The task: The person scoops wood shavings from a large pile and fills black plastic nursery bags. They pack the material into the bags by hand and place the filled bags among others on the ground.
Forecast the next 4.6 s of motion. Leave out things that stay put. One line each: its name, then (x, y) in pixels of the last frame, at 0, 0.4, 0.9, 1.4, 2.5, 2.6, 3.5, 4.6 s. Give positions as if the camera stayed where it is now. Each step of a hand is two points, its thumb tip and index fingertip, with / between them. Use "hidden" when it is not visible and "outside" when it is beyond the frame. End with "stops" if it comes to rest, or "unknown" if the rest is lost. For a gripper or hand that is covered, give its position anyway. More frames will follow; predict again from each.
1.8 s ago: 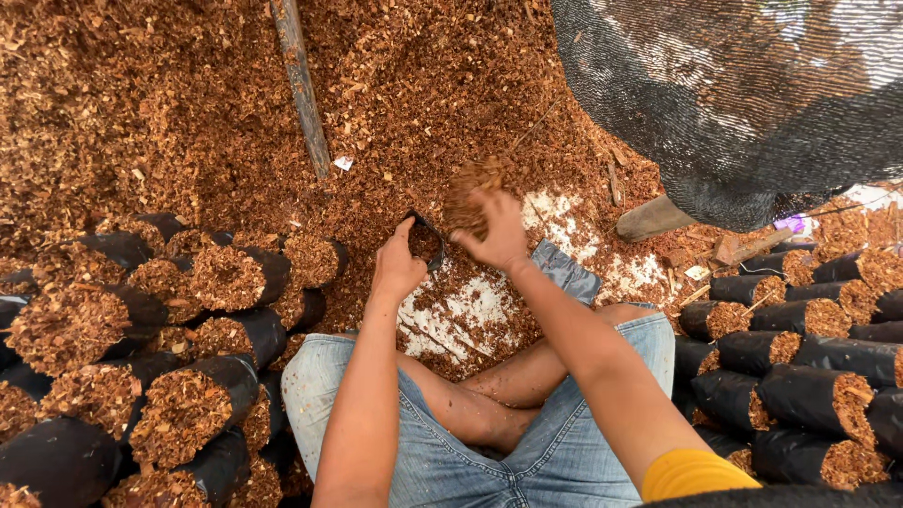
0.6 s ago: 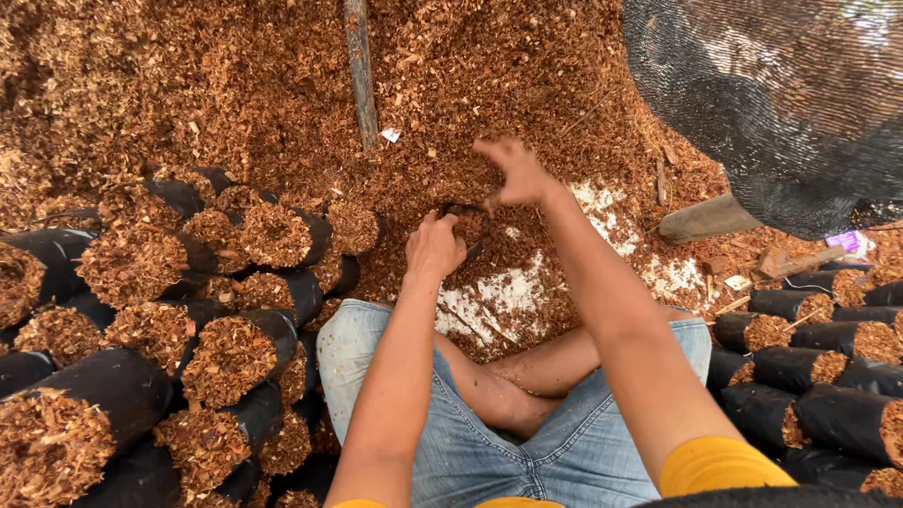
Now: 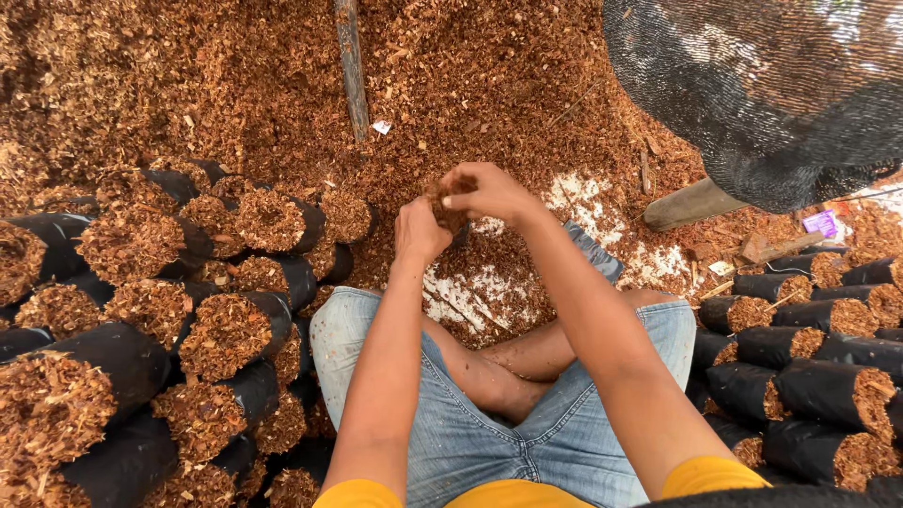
black plastic nursery bag: (450, 219) (446, 227) (447, 242) (439, 235) (442, 246) (447, 241) (452, 256) (441, 224)
left hand: (435, 231)/(435, 204) (432, 207)/(420, 187) (443, 218)/(436, 200) (424, 209)/(422, 219) (433, 211)/(419, 223) (439, 222)/(418, 225) (467, 268)/(446, 240) (441, 242)/(433, 231)
right hand: (444, 203)/(443, 192) (452, 217)/(464, 187) (450, 272)/(464, 236) (449, 227)/(445, 214) (455, 206)/(454, 200) (471, 221)/(465, 199) (508, 246)/(508, 225) (529, 272)/(531, 256)

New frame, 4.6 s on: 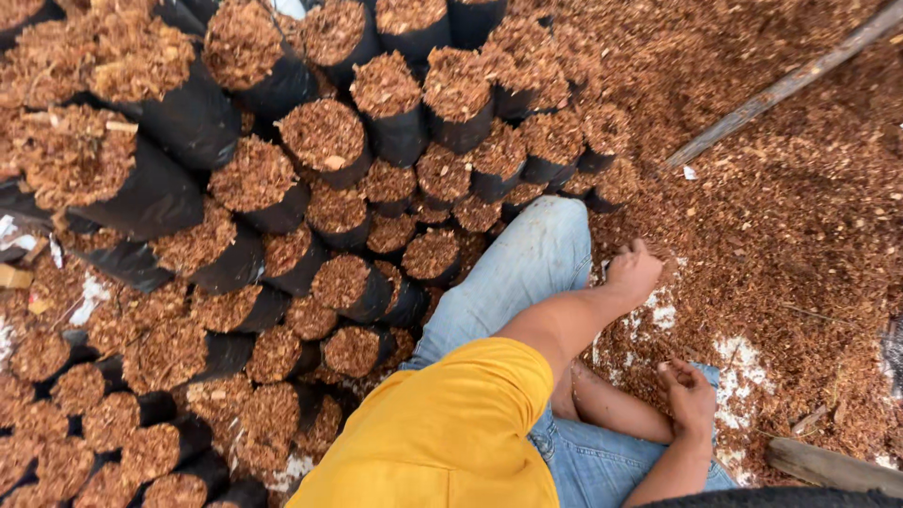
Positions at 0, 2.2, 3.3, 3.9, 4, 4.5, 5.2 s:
stack of flat empty plastic bags: (701, 378) (701, 378) (687, 362) (634, 336) (607, 330) (713, 234) (689, 278)
right hand: (660, 363)/(670, 360) (601, 313)/(604, 292) (680, 396)/(702, 385) (646, 353)/(655, 347) (615, 342)/(629, 333) (710, 254)/(710, 255) (702, 287)/(691, 259)

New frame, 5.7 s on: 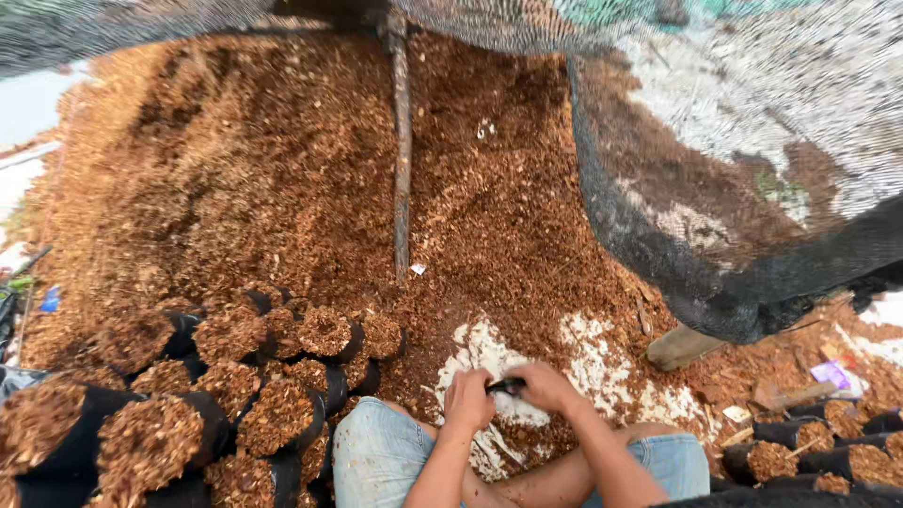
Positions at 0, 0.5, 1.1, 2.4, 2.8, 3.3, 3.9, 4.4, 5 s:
stack of flat empty plastic bags: (506, 385) (504, 409) (508, 413) (593, 399) stops
black plastic nursery bag: hidden hidden hidden (524, 421) (507, 404) (510, 420) (501, 327) (502, 319) (484, 331)
left hand: (486, 394)/(492, 380) (522, 406)/(507, 408) (524, 412)/(515, 417) (518, 413)/(504, 429) (527, 418)/(512, 418) (509, 399)/(507, 408) (479, 324)/(480, 315) (479, 334)/(496, 327) (484, 343)/(475, 336)
right hand: (511, 384)/(511, 390) (505, 418)/(504, 398) (508, 430)/(506, 403) (511, 434)/(521, 428) (519, 419)/(526, 415) (513, 412)/(515, 413) (506, 297)/(506, 274) (485, 212)/(503, 188) (502, 260)/(507, 260)

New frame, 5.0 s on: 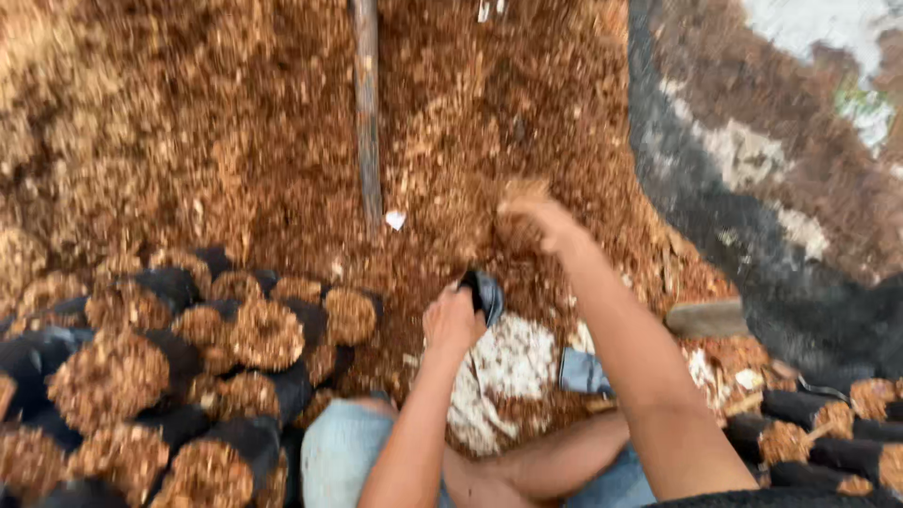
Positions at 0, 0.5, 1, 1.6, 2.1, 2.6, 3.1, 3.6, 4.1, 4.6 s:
black plastic nursery bag: (481, 296) (486, 318) (489, 315) (489, 308) (495, 308) (499, 318) (505, 325) (491, 334) (495, 341) (489, 344)
left hand: (481, 313)/(470, 300) (483, 319)/(476, 304) (483, 346)/(486, 312) (476, 329)/(473, 311) (477, 321)/(478, 300) (485, 309)/(476, 281) (507, 325)/(485, 295) (480, 337)/(475, 308) (493, 336)/(488, 320) (467, 320)/(470, 319)
right hand: (508, 207)/(513, 201) (547, 254)/(519, 236) (510, 310)/(488, 280) (497, 283)/(487, 252) (510, 253)/(503, 245) (528, 321)/(519, 274) (522, 317)/(525, 287) (508, 337)/(494, 315) (537, 321)/(503, 294) (509, 345)/(507, 316)

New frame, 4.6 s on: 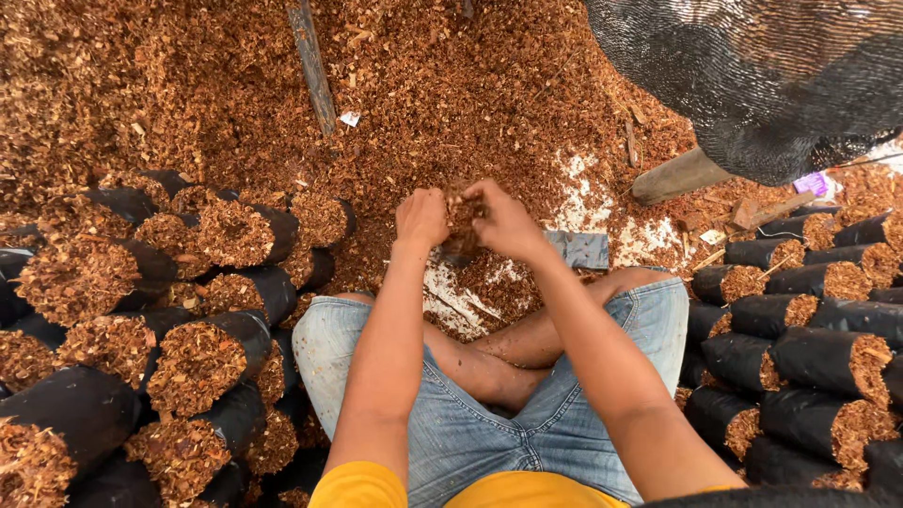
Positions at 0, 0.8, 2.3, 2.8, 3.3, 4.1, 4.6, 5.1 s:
black plastic nursery bag: (459, 234) (470, 236) (466, 247) (480, 244) (478, 257) (482, 261) (481, 251) (479, 241)
left hand: (436, 218)/(439, 218) (445, 220)/(447, 224) (474, 254)/(470, 250) (475, 247)/(475, 239) (467, 252)/(450, 229) (470, 239)/(448, 231) (481, 239)/(460, 219) (460, 230)/(453, 215)
right hand: (476, 225)/(470, 198) (498, 240)/(497, 219) (475, 242)/(467, 229) (498, 252)/(495, 234) (504, 291)/(498, 259) (512, 232)/(510, 212) (496, 274)/(510, 243) (495, 254)/(503, 228)

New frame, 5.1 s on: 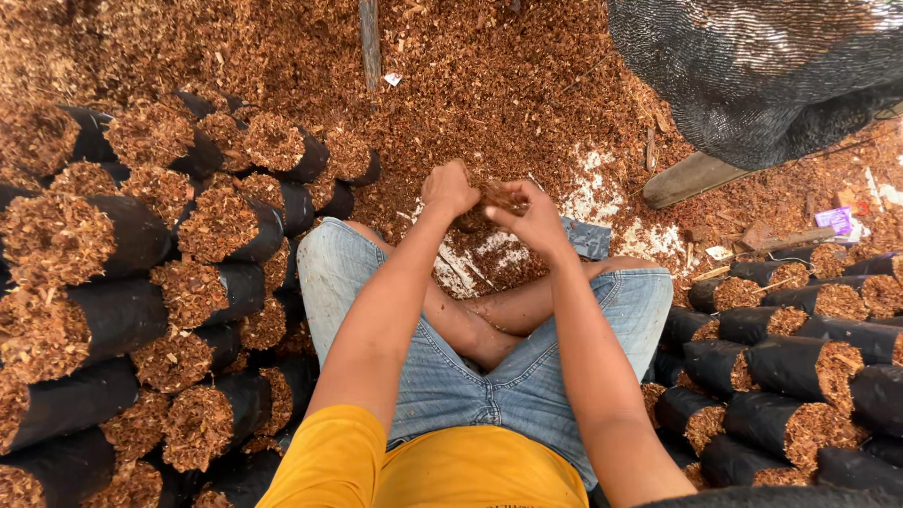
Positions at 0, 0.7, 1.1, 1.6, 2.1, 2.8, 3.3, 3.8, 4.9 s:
black plastic nursery bag: (484, 206) (484, 223) (489, 219) (305, 470) outside outside outside outside outside
left hand: (470, 196)/(468, 184) (486, 208)/(465, 197) (461, 259)/(437, 243) (301, 480)/(294, 464) outside outside outside outside outside
right hand: (492, 212)/(506, 194) (506, 185)/(500, 198) (541, 173)/(524, 189) (420, 271)/(409, 267) outside/(234, 485) outside/(213, 494) (267, 493)/(228, 467) (270, 489)/(221, 474) (394, 332)/(392, 305)

